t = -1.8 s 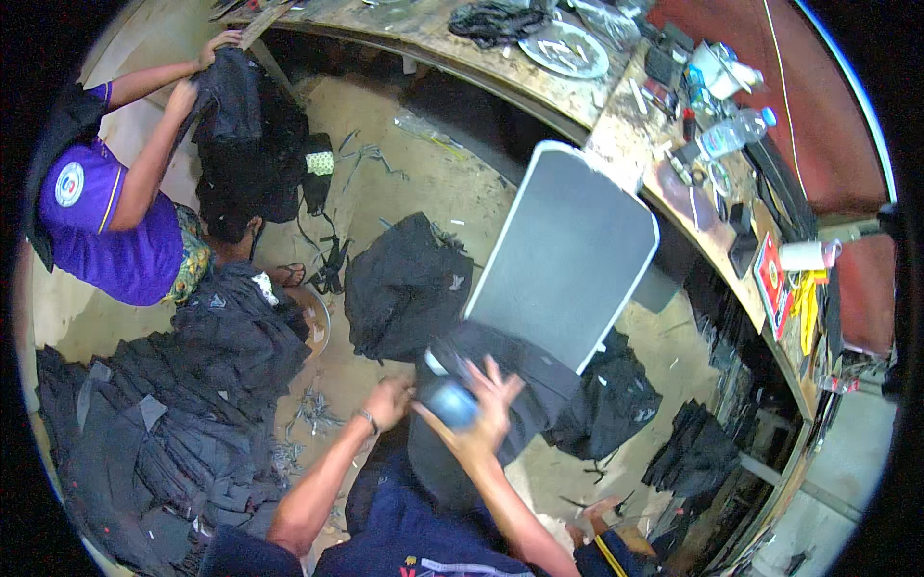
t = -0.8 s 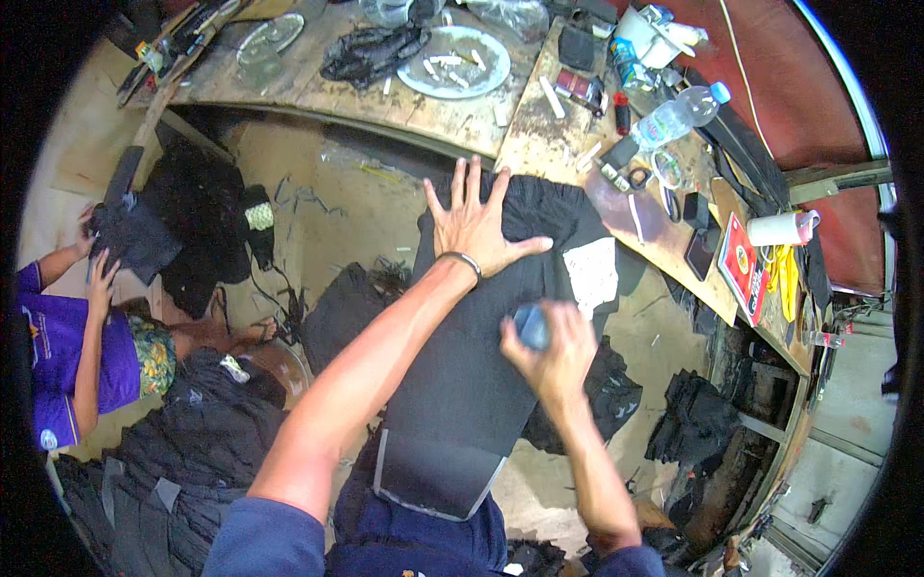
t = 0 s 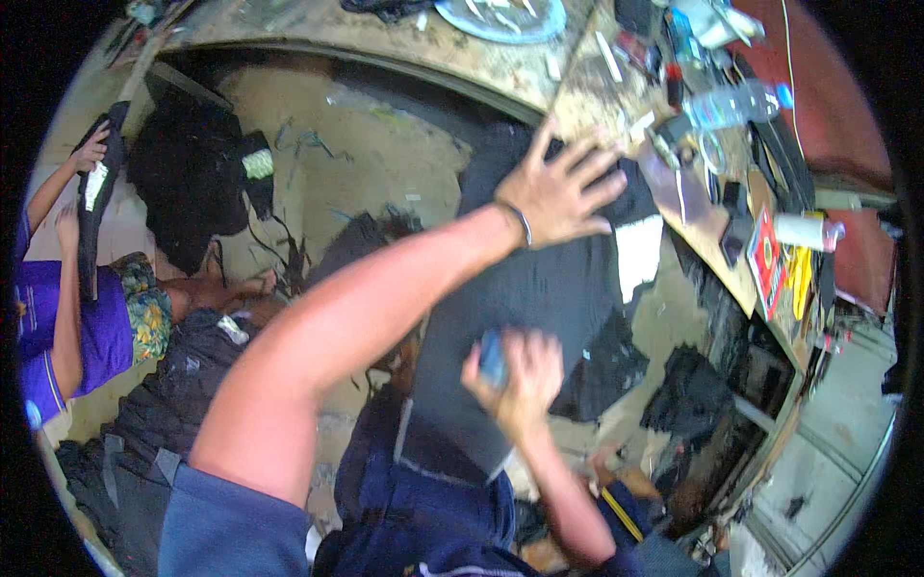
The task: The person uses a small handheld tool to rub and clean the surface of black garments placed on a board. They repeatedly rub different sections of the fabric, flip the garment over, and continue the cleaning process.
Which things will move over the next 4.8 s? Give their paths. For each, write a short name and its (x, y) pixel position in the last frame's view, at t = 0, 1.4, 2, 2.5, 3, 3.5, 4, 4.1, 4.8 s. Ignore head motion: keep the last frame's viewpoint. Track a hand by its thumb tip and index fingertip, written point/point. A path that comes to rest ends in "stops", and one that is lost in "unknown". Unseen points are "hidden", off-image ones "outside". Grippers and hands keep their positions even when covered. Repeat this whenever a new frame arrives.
blue handheld rubbing block: (494, 359) (563, 365) (478, 471) (483, 330) (446, 406) (498, 387) (547, 350) (468, 437) (607, 264)
black shorts with patterned pocket: (520, 303) (503, 302) (447, 384) (477, 268) (475, 314) (467, 305) (489, 314) (457, 400) (504, 294)
left hand: (604, 227)/(620, 176) (440, 304)/(441, 280) (456, 442)/(484, 379) (564, 314)/(628, 239) (568, 307)/(626, 234) (566, 298)/(626, 230) (427, 341)/(420, 315) (402, 390)/(403, 371) (531, 278)/(500, 209)
right hand: (475, 381)/(497, 369) (566, 341)/(567, 347) (497, 441)/(500, 438) (444, 334)/(485, 316) (434, 407)/(463, 382) (468, 415)/(498, 398) (509, 360)/(556, 335) (436, 421)/(480, 393) (580, 257)/(618, 255)

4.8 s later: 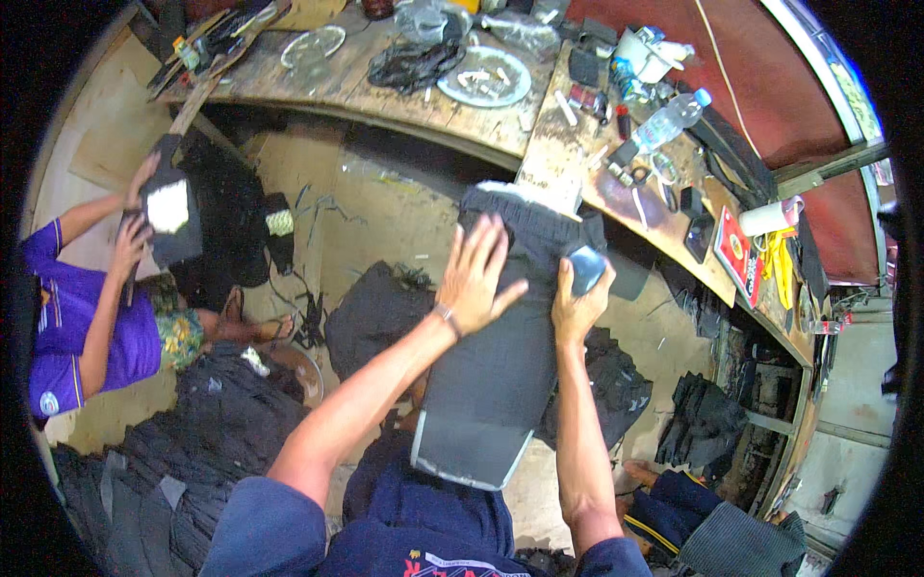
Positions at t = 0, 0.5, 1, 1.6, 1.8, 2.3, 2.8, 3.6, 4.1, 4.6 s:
blue handheld rubbing block: (585, 268) (585, 266) (474, 341) (513, 326) (488, 368) (571, 347) (582, 557) (494, 522) (423, 483) (519, 488)
black shorts with patterned pocket: (505, 317) (504, 310) (515, 313) (511, 308) (508, 316) (506, 309) (574, 518) (599, 392) stops
black shorts with patterned pocket: (372, 317) (372, 317) (372, 317) (372, 317) (372, 317) (372, 317) (372, 317) (386, 333) (395, 471) (463, 556)
left hand: (523, 283)/(494, 231) (520, 277)/(498, 263) (536, 266)/(509, 173) (537, 255)/(506, 174) (537, 255)/(509, 177) (460, 313)/(451, 285) (531, 527)/(541, 493) (391, 320)/(400, 306) (378, 472)/(399, 466) (439, 418)/(410, 420)
right hand: (561, 265)/(593, 261) (554, 279)/(591, 270) (459, 343)/(479, 323) (486, 382)/(506, 365) (470, 369)/(491, 350) (576, 322)/(563, 323) (601, 533)/(599, 527) (483, 506)/(492, 496) (422, 517)/(418, 483) (513, 471)/(524, 458)

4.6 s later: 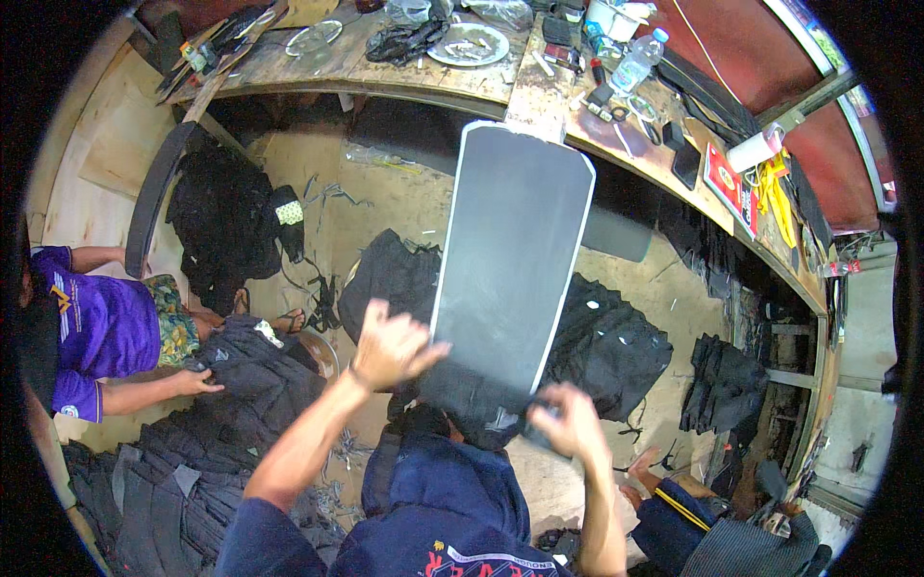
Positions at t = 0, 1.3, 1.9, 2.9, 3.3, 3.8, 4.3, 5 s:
blue handheld rubbing block: (540, 426) (478, 309) (493, 291) (532, 195) (591, 142) (393, 303) (588, 179) (543, 241)
black shorts with patterned pocket: (469, 397) (508, 249) (513, 242) (504, 263) (517, 220) (495, 352) (503, 263) (516, 239)
left hand: (450, 343)/(421, 346) (549, 200)/(545, 178) (564, 179)/(544, 150) (562, 174)/(535, 149) (504, 153)/(463, 117) (377, 348)/(374, 341) (533, 188)/(480, 134) (558, 141)/(521, 134)
right hand: (532, 405)/(543, 394) (456, 317)/(482, 288) (473, 296)/(496, 266) (492, 298)/(507, 272) (580, 136)/(599, 139) (367, 315)/(402, 281) (566, 169)/(602, 171) (528, 243)/(549, 227)

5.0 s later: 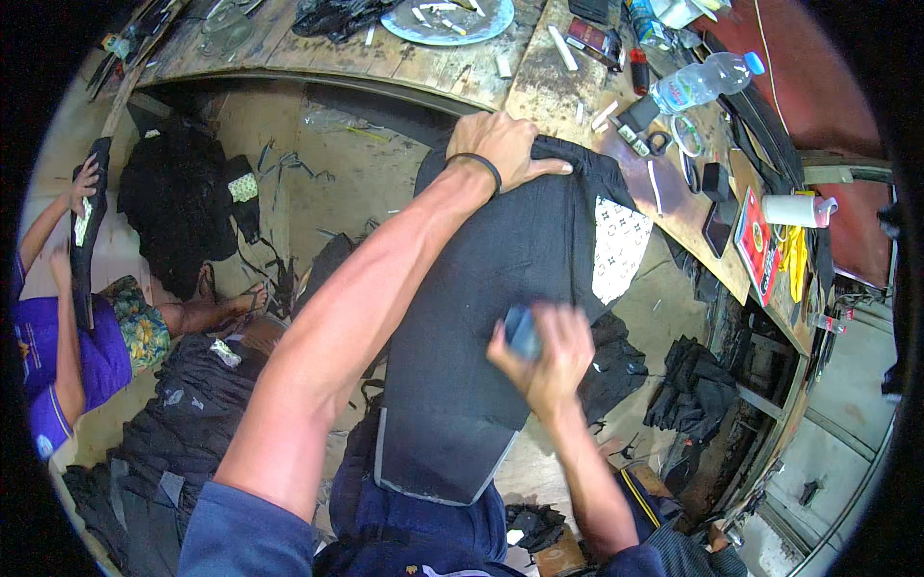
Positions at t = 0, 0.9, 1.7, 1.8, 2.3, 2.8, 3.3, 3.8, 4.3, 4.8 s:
blue handheld rubbing block: (521, 333) (440, 339) (602, 279) (592, 294) (472, 502) (549, 394) (443, 312) (423, 433) (490, 365) (579, 273)
black shorts with patterned pocket: (491, 281) (509, 275) (508, 273) (505, 263) (416, 438) (468, 304) (467, 275) (463, 298) (461, 300) (475, 305)
left hand: (566, 173)/(515, 149) (584, 173)/(529, 147) (572, 154)/(527, 109) (470, 171)/(414, 135) (302, 412)/(295, 418) (529, 296)/(560, 215) (561, 280)/(534, 223) (563, 273)/(529, 216) (556, 261)/(514, 212) (435, 254)/(406, 215)
right hand: (501, 330)/(532, 316) (420, 333)/(446, 315) (591, 240)/(609, 249) (590, 255)/(599, 276) (452, 502)/(486, 487) (502, 401)/(549, 384) (420, 318)/(456, 299) (407, 425)/(424, 398) (461, 396)/(490, 378) (536, 287)/(581, 271)

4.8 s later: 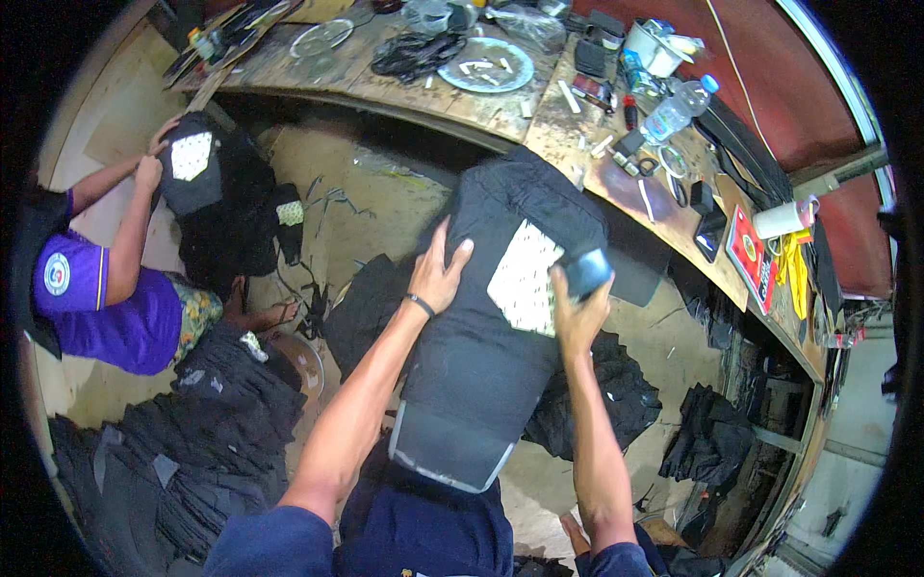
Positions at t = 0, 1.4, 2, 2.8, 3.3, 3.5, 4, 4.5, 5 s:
blue handheld rubbing block: (586, 273) (602, 215) (490, 250) (524, 262) (461, 366) (606, 288) (495, 553) (562, 508) (538, 516)
black shorts with patterned pocket: (498, 296) (507, 292) (514, 293) (508, 290) (522, 297) (520, 277) (445, 519) (607, 410) (607, 410)
black shorts with patterned pocket: (368, 310) (368, 310) (368, 310) (368, 310) (368, 310) (368, 310) (368, 310) (368, 310) (387, 334)
left hand: (469, 245)/(447, 221) (527, 259)/(500, 254) (545, 217)/(497, 170) (544, 210)/(494, 174) (552, 208)/(508, 169) (511, 184)/(467, 144) (404, 555)/(416, 518) (454, 435)/(448, 417) (388, 298)/(391, 294)
right hand: (550, 283)/(588, 273) (578, 206)/(613, 213) (468, 281)/(492, 251) (500, 284)/(528, 258) (446, 358)/(468, 332) (590, 270)/(590, 258) (499, 526)/(487, 527) (578, 488)/(600, 494) (487, 524)/(503, 513)

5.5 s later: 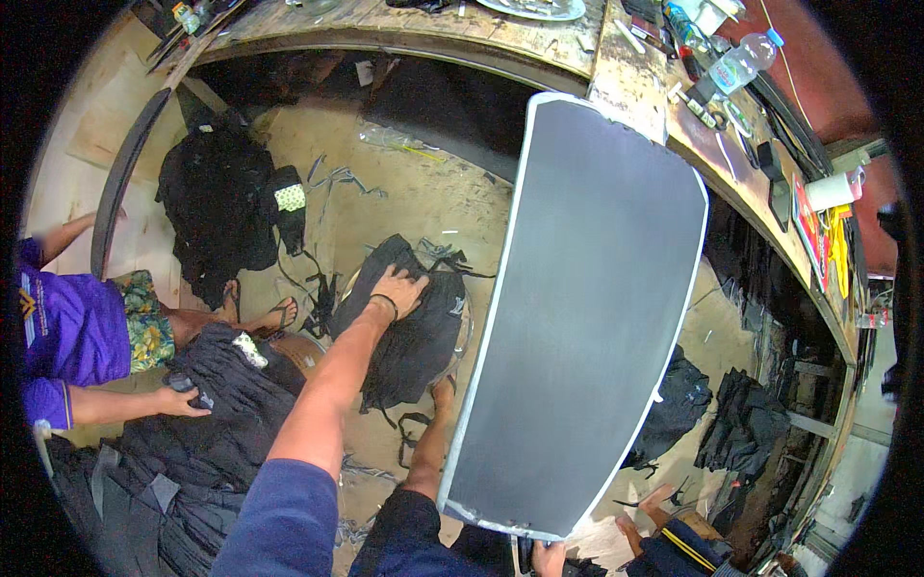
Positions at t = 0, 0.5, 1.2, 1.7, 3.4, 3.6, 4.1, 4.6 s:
blue handheld rubbing block: (561, 542) (525, 556) (648, 416) (600, 416) (560, 392) (609, 269) (670, 214) (502, 402)
black shorts with patterned pocket: (409, 325) (395, 331) (530, 409) (552, 295) (573, 291) (571, 270) (570, 273) (570, 384)
left hand: (414, 298)/(417, 287) (402, 407)/(411, 393) (561, 298)/(514, 281) (646, 295)/(665, 224) (669, 218)/(631, 168) (666, 205)/(625, 159) (533, 240)/(499, 213) (452, 428)/(420, 376)
right hand: (533, 534)/(542, 523) (518, 542)/(532, 522) (651, 398)/(649, 392) (616, 369)/(656, 347) (543, 358)/(578, 322) (583, 294)/(619, 272) (640, 219)/(676, 217) (447, 434)/(523, 379)

